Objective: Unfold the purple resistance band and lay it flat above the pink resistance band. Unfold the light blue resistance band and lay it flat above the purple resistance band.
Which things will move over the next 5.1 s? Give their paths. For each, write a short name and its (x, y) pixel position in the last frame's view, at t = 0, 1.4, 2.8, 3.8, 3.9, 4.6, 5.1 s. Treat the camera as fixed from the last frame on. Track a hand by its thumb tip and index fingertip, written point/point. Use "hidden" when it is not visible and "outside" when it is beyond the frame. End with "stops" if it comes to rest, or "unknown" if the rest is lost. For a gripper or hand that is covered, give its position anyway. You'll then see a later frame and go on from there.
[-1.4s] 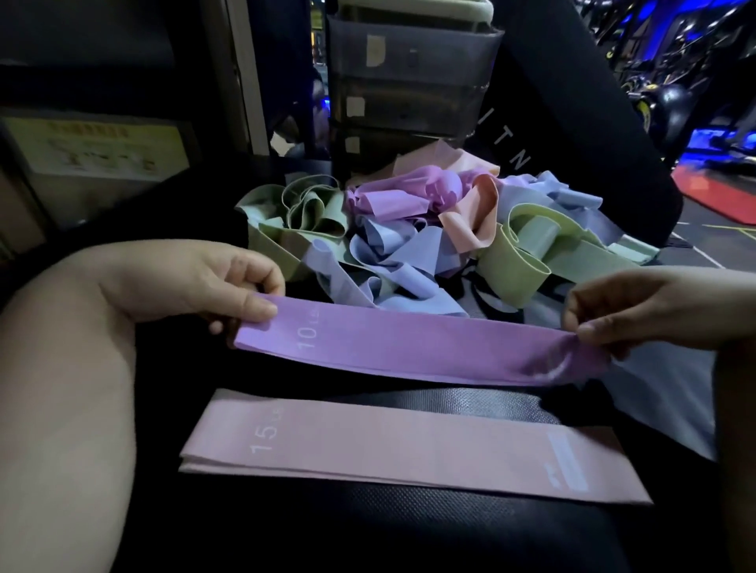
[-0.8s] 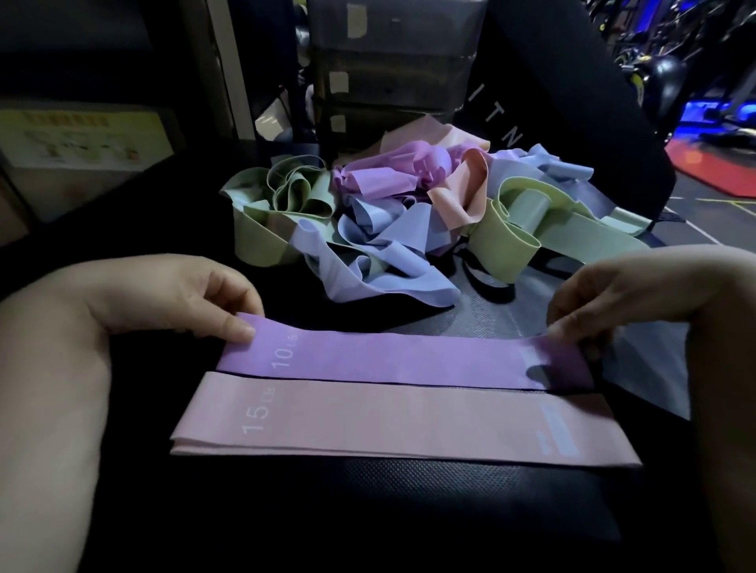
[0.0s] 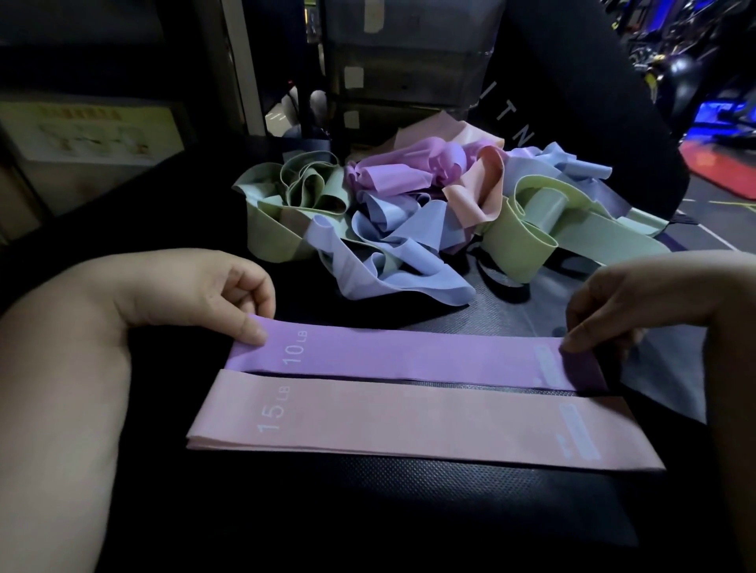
light blue resistance band: (387, 279) (390, 261) (416, 244) (417, 243) (421, 239) (419, 251) (388, 276)
left hand: (262, 348)/(271, 329) (349, 250)/(353, 240) (337, 210)/(335, 201) (318, 213)/(329, 203) (320, 211)/(323, 206) (321, 210)/(358, 207) (320, 164)/(333, 171)
right hand: (587, 356)/(583, 356) (446, 282)/(450, 284) (485, 247)/(491, 220) (467, 258)/(480, 241) (479, 256)/(482, 224) (472, 290)/(448, 268) (477, 224)/(461, 225)

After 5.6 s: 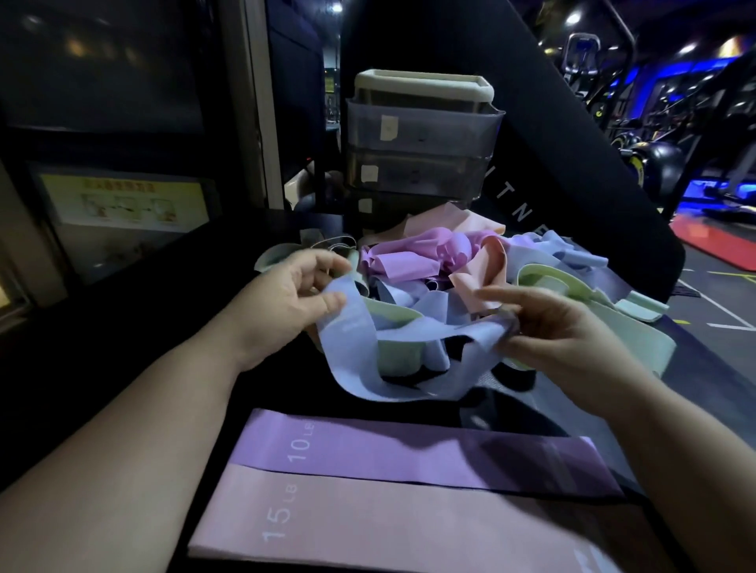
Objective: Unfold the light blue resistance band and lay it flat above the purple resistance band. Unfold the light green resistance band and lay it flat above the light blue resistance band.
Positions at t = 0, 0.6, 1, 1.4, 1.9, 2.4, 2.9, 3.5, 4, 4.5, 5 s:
light blue resistance band: (408, 389) (420, 360) (425, 375) (429, 378) (433, 299) (440, 274) (457, 305) (437, 402) (425, 392) (419, 396) (422, 400)
left hand: (343, 295)/(356, 267) (346, 305)/(361, 281) (345, 297)/(353, 268) (340, 294)/(358, 274) (310, 254)/(309, 245) (300, 239)/(291, 228) (317, 288)/(316, 278) (293, 405)/(287, 393) (299, 392)/(298, 383) (301, 392)/(298, 384) (302, 409)/(293, 382)
right hand: (481, 350)/(474, 304) (528, 311)/(510, 298) (524, 317)/(513, 290) (489, 336)/(480, 311) (579, 264)/(569, 272) (615, 250)/(586, 266) (620, 282)/(636, 291) (631, 432)/(564, 397) (567, 405)/(549, 385) (561, 412)/(551, 391) (560, 413)/(553, 393)

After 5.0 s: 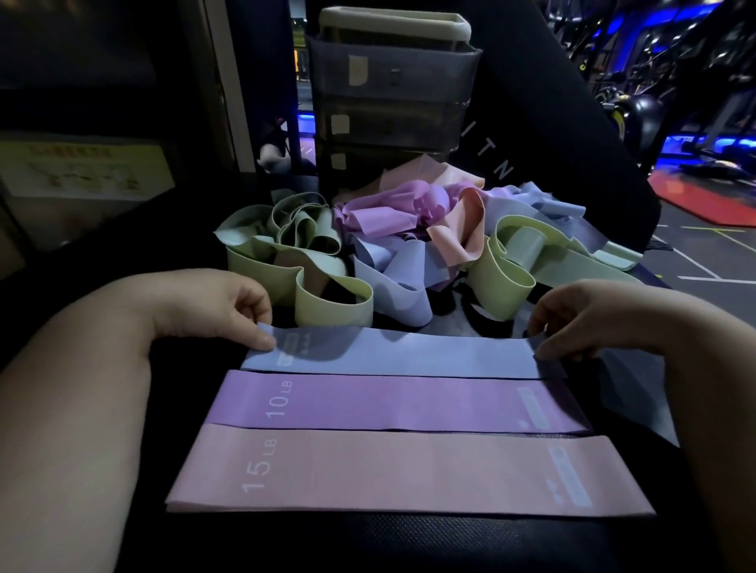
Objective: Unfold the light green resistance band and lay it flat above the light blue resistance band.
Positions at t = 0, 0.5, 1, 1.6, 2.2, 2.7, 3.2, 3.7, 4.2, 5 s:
light green resistance band: (313, 298) (318, 292) (308, 284) (309, 235) (298, 213) (231, 193) (244, 193) (237, 173) (241, 185) (316, 176)
left hand: (274, 364)/(267, 341) (308, 286)/(298, 253) (303, 275)/(306, 232) (305, 236)/(311, 251) (290, 249)/(294, 227) (240, 194)/(232, 183) (211, 186)/(203, 175) (190, 172)/(179, 144) (173, 175)/(151, 134) (174, 151)/(182, 144)
right hand: (534, 358)/(528, 340) (467, 306)/(473, 295) (333, 293)/(347, 268) (339, 222)/(342, 230) (333, 183)/(331, 196) (275, 185)/(287, 210) (325, 218)/(320, 189) (327, 121)/(323, 97) (328, 154)/(316, 114) (409, 116)/(415, 133)

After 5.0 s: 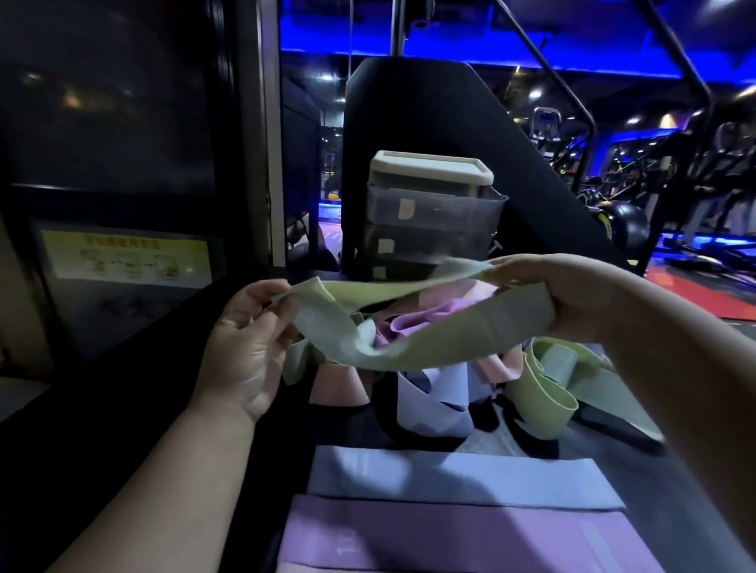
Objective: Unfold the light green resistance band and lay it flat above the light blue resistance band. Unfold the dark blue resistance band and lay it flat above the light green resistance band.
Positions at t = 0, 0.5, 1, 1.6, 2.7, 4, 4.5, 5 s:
light green resistance band: (419, 337) (475, 388) (519, 420) (500, 470) (475, 441) (482, 454) (491, 446) (491, 446)
darker blue resistance band: (435, 405) (435, 405) (435, 405) (435, 405) (435, 405) (435, 405) (435, 405) (453, 400)
left hand: (296, 306)/(288, 289) (329, 320)/(315, 307) (326, 374)/(356, 353) (331, 445)/(362, 432) (331, 414)/(358, 408) (359, 426)/(373, 417) (418, 406)/(428, 392) (421, 392)/(416, 397)
right hand: (481, 278)/(476, 281) (587, 442)/(546, 379) (658, 428)/(606, 390) (624, 480)/(568, 460) (555, 429)/(539, 422) (557, 433)/(582, 431) (480, 399)/(462, 353) (471, 398)/(475, 377)

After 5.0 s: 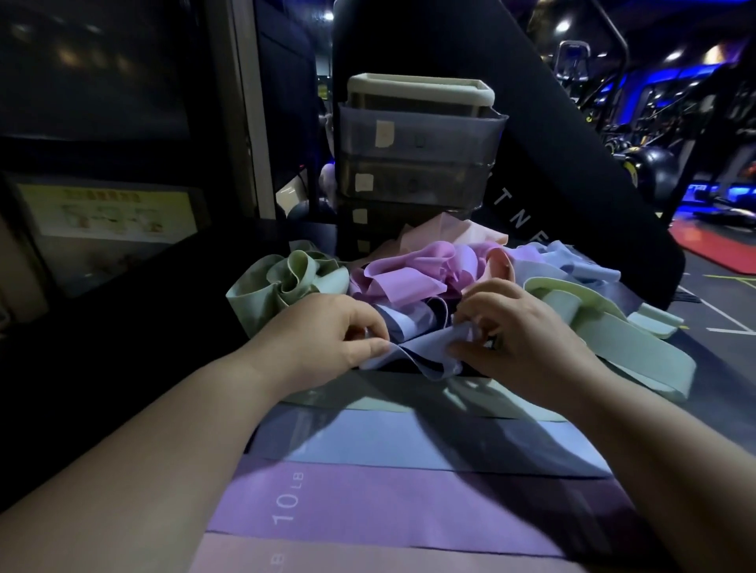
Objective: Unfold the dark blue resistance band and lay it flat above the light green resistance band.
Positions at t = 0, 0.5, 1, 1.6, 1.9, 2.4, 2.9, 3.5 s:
darker blue resistance band: (423, 351) (437, 327) (434, 335) (438, 333) (425, 353) (437, 327) (428, 316) (446, 308)
left hand: (390, 342)/(385, 348) (435, 342)/(434, 310) (412, 331)/(417, 333) (395, 329)/(397, 322) (406, 335)/(405, 313) (379, 344)/(363, 338) (329, 328)/(352, 311) (363, 334)/(357, 331)
right hand: (449, 349)/(454, 326) (441, 329)/(452, 310) (454, 340)/(468, 327) (457, 359)/(476, 294) (476, 325)/(511, 294) (493, 287)/(516, 296) (520, 282)/(509, 298) (555, 264)/(524, 271)

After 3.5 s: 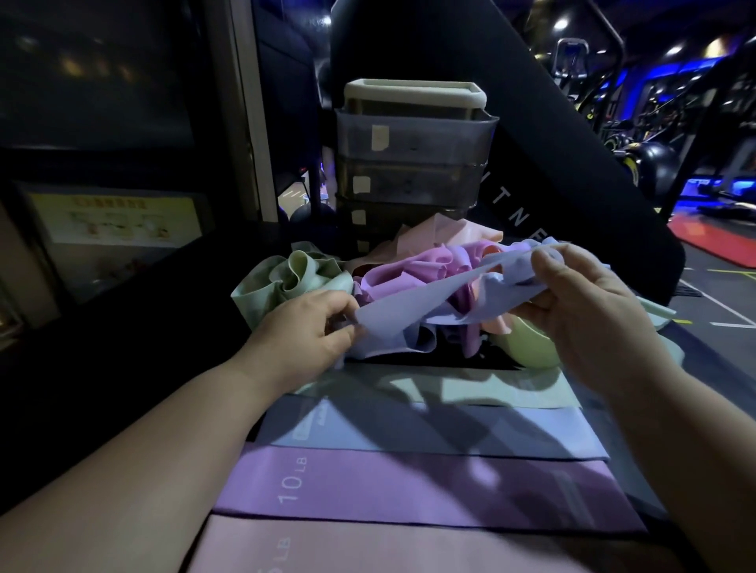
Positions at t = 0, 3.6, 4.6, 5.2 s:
darker blue resistance band: (431, 298) (443, 285) (449, 277) (450, 275)
left hand: (361, 329)/(356, 326) (319, 304)/(319, 258) (309, 315)/(318, 274) (315, 284)/(330, 290)
right hand: (536, 257)/(511, 265) (609, 294)/(587, 234) (614, 263)/(576, 252) (586, 259)/(590, 263)

